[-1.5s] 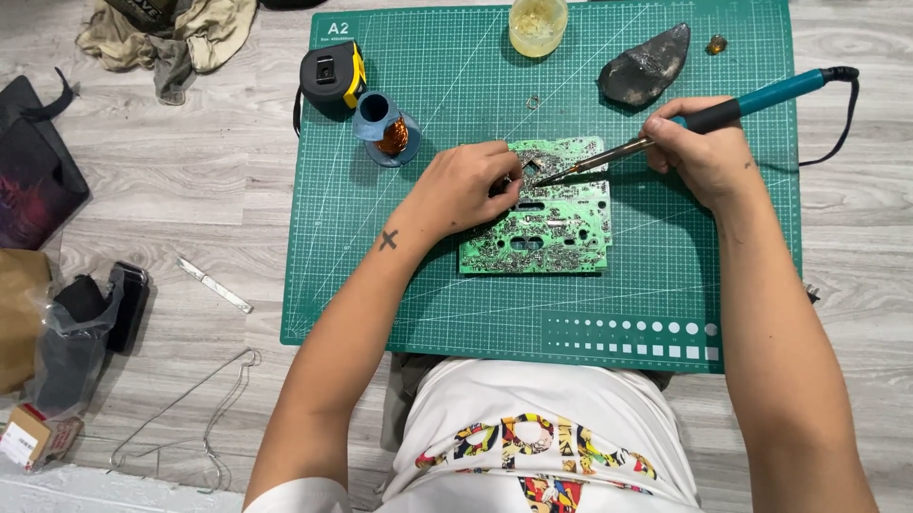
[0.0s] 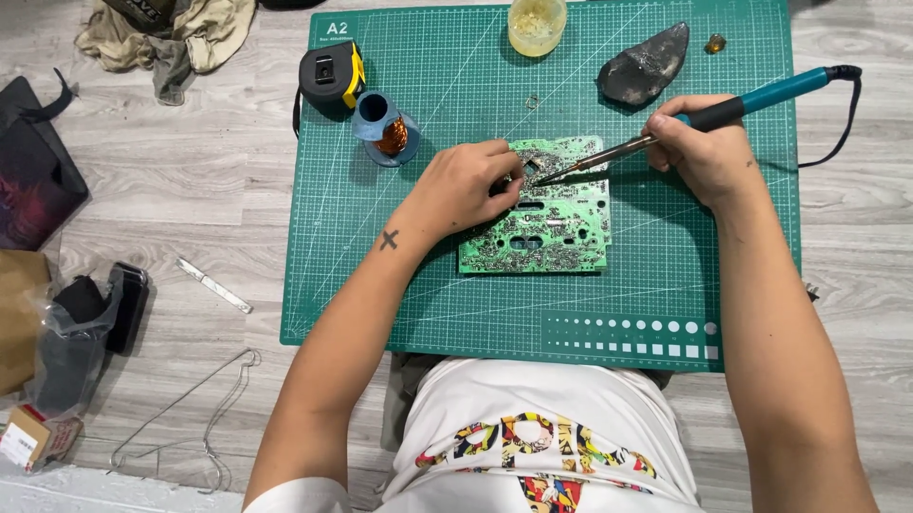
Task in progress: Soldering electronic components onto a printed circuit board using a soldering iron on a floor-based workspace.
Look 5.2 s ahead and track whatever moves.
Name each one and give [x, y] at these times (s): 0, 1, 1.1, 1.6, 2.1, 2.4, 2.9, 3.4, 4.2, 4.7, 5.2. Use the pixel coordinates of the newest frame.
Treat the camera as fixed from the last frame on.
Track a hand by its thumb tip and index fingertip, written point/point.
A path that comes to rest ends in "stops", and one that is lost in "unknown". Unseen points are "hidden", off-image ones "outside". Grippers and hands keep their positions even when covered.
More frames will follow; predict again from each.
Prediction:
teal and black soldering iron: [693, 123] [699, 118] [699, 118] [699, 118] [701, 117] [702, 116] [700, 117] [698, 118] [700, 116] [695, 117] [615, 133]
left hand: [513, 180]/[510, 179] [516, 178]/[511, 178] [515, 180]/[513, 180] [516, 183]/[513, 182] [521, 182]/[518, 180] [525, 181]/[519, 178] [516, 180]/[516, 176] [526, 179]/[522, 172] [518, 175]/[514, 169] [506, 164]/[505, 156] [508, 143]/[510, 139]
right hand: [652, 122]/[651, 129] [657, 115]/[657, 124] [657, 115]/[654, 125] [655, 115]/[655, 125] [659, 112]/[659, 121] [658, 114]/[658, 120] [658, 113]/[657, 120] [656, 112]/[654, 120] [655, 113]/[654, 120] [651, 115]/[650, 122] [634, 127]/[636, 138]

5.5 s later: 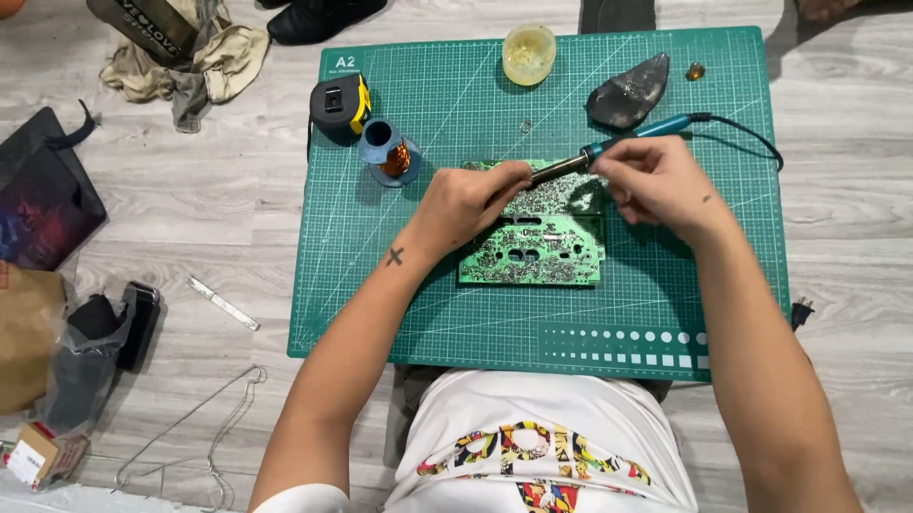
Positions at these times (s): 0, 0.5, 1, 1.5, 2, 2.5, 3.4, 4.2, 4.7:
short piece of thin wire: [531, 181] [539, 193] [540, 186] [510, 155] [509, 148] [532, 177] [538, 193] [535, 196] [529, 195]
left hand: [518, 175]/[528, 172] [526, 190]/[533, 183] [522, 184]/[530, 182] [498, 158]/[505, 153] [499, 152]/[504, 152] [524, 178]/[526, 174] [528, 192]/[533, 191] [527, 195]/[532, 193] [511, 192]/[514, 194]
right hand: [598, 165]/[593, 172] [555, 199]/[546, 184] [558, 196]/[552, 190] [561, 189]/[558, 184] [558, 196]/[545, 167] [551, 200]/[538, 176] [547, 202]/[543, 198] [548, 200]/[540, 197] [547, 207]/[537, 207]

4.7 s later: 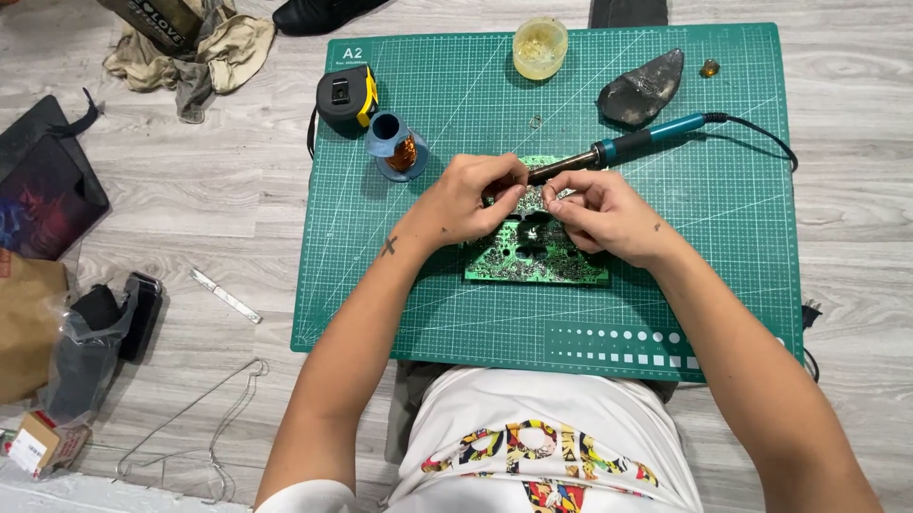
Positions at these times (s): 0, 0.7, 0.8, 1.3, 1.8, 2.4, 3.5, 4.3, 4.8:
short piece of thin wire: [536, 191] [530, 200] [530, 201] [544, 172] [542, 188] [537, 208] [540, 180] stops
right hand: [554, 203]/[544, 203] [542, 206]/[533, 211] [548, 208]/[537, 213] [584, 170]/[572, 168] [552, 187]/[547, 181] [554, 211]/[547, 213] [561, 185]/[560, 185] [551, 184]/[553, 183] [548, 178]/[553, 184]

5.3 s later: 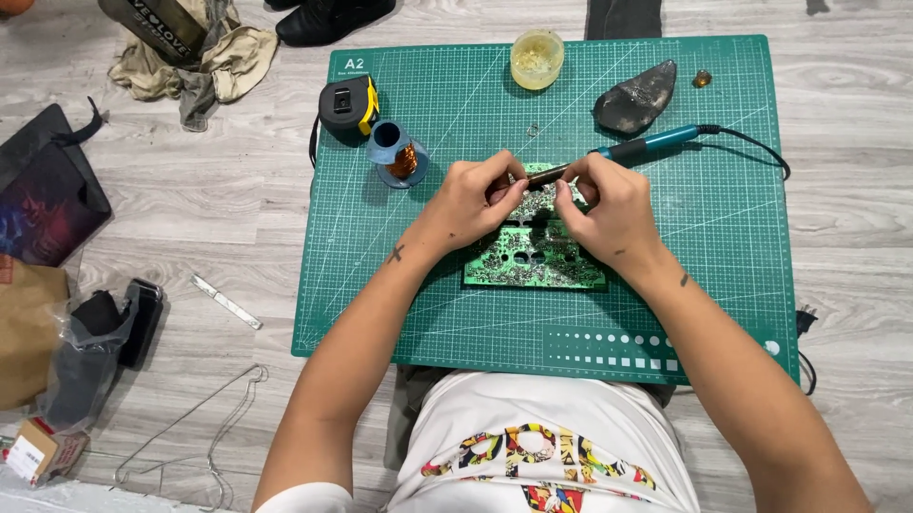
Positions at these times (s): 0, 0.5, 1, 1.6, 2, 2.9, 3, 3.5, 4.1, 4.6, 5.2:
right hand: [562, 180]/[566, 181] [545, 192]/[539, 187] [544, 197]/[539, 192] [544, 191]/[538, 187] [538, 191]/[542, 183] [541, 183]/[542, 181] stops

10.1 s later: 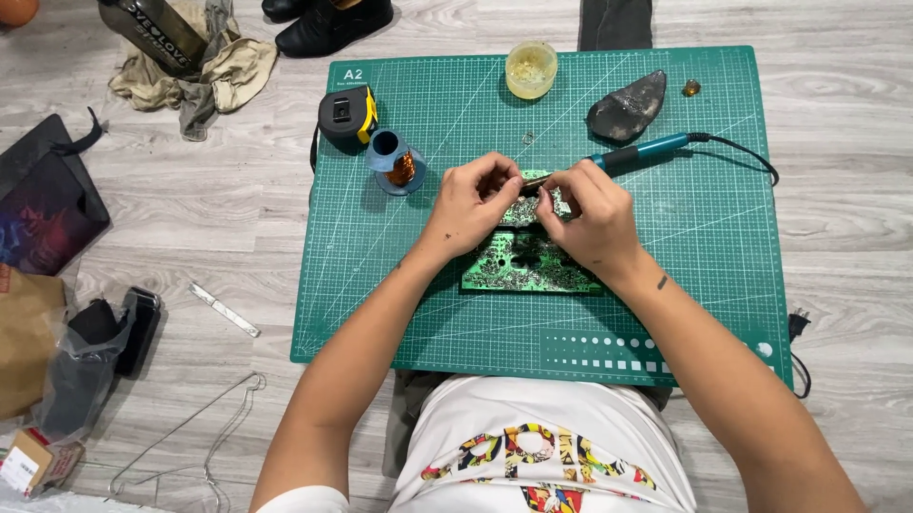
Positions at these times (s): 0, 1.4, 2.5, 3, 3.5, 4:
right hand: [546, 181]/[548, 187] [539, 189]/[530, 174] [534, 188]/[528, 177] [534, 187]/[533, 176] [533, 186]/[532, 176] [538, 186]/[536, 184]

